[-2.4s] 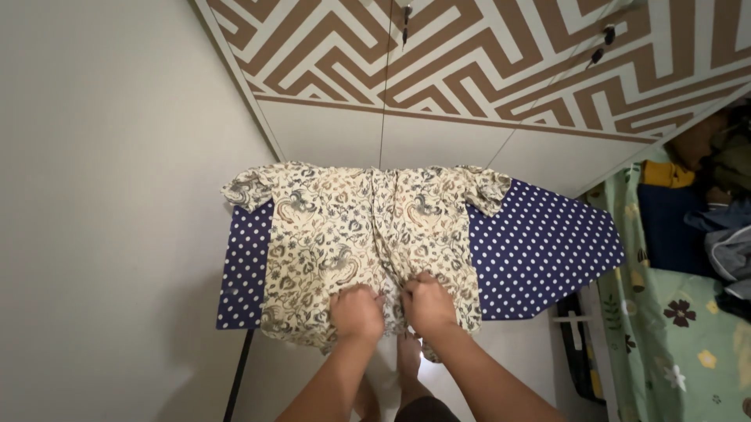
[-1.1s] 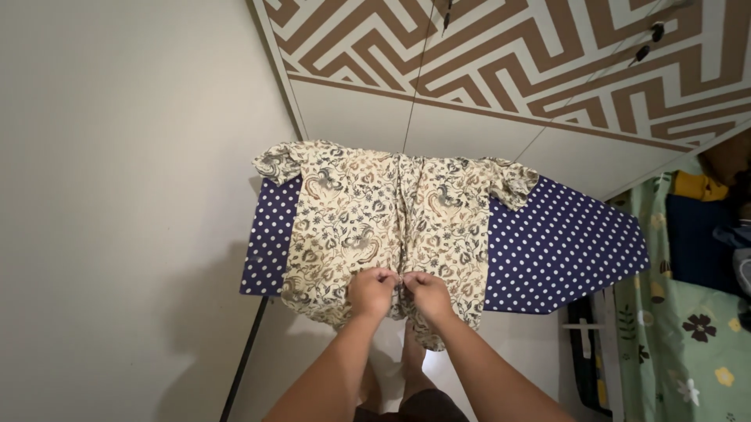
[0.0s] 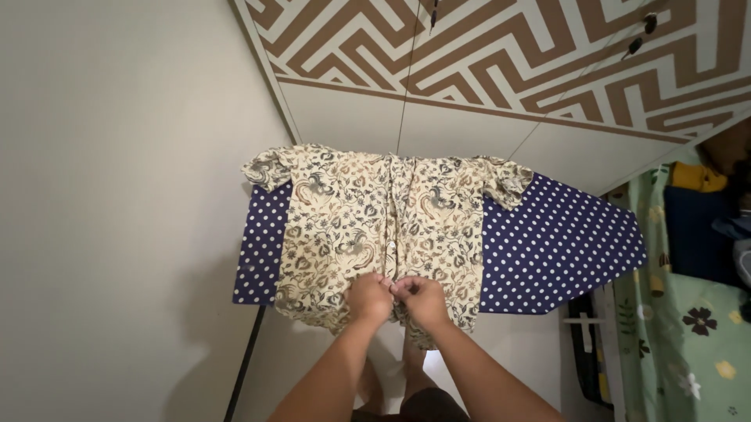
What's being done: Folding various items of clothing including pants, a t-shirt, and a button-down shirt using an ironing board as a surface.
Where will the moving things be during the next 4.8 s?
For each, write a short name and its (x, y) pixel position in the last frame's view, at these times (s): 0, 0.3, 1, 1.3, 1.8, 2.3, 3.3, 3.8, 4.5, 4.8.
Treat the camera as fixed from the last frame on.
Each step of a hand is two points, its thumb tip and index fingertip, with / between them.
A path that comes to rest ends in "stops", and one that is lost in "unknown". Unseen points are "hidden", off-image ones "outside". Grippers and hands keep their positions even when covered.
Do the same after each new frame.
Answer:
cream patterned button-down shirt: (385, 238) (385, 240) (384, 240) (391, 240) (405, 221) (407, 204) (405, 209) (402, 210) (405, 211) (409, 209)
left hand: (386, 280)/(386, 287) (387, 282)/(385, 288) (386, 284)/(381, 284) (323, 246)/(279, 236) (320, 193)/(284, 171) (419, 253)/(412, 235) (410, 262)/(412, 241) (415, 244)/(410, 245) (413, 241)/(407, 247) (407, 252)/(409, 243)
right hand: (394, 289)/(396, 289) (396, 287)/(397, 289) (395, 293)/(395, 293) (465, 253)/(510, 242) (486, 198)/(508, 181) (412, 237)/(426, 226) (424, 263)/(429, 241) (418, 259)/(422, 255) (437, 248)/(436, 239) (417, 256)/(429, 235)

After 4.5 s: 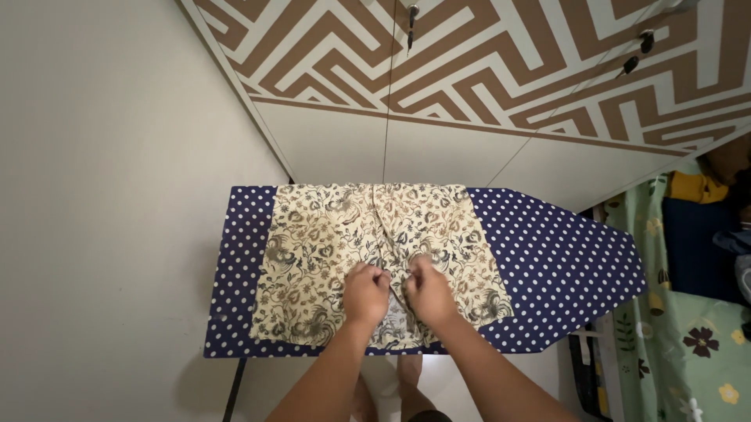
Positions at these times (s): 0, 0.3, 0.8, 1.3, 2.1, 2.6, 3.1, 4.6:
cream patterned button-down shirt: (378, 240) (381, 240) (382, 234) (380, 233) (365, 242) (385, 235) (381, 234) (384, 282)
left hand: (387, 272)/(382, 278) (381, 284)/(384, 275) (386, 272)/(385, 276) (385, 270)/(386, 271) (374, 272)/(372, 271) (392, 263)/(382, 268) (385, 263)/(381, 269) (288, 372)/(279, 372)
right hand: (412, 278)/(412, 269) (391, 289)/(403, 266) (395, 269)/(397, 267) (395, 272)/(393, 272) (384, 273)/(381, 273) (395, 273)/(395, 269) (387, 272)/(387, 271) (494, 378)/(510, 374)

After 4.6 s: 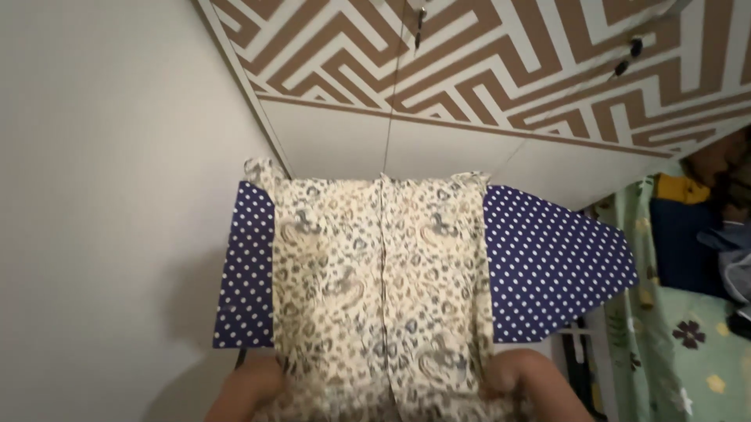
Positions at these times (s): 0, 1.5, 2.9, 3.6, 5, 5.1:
cream patterned button-down shirt: (381, 287) (383, 284) (91, 177) (329, 246) (375, 253) (367, 258)
left hand: (285, 372)/(276, 372) (306, 195)/(285, 166) unknown
right hand: (485, 385)/(501, 382) (454, 212)/(466, 169) outside (454, 145)/(453, 144) (445, 265)/(453, 232) (438, 269)/(448, 235)

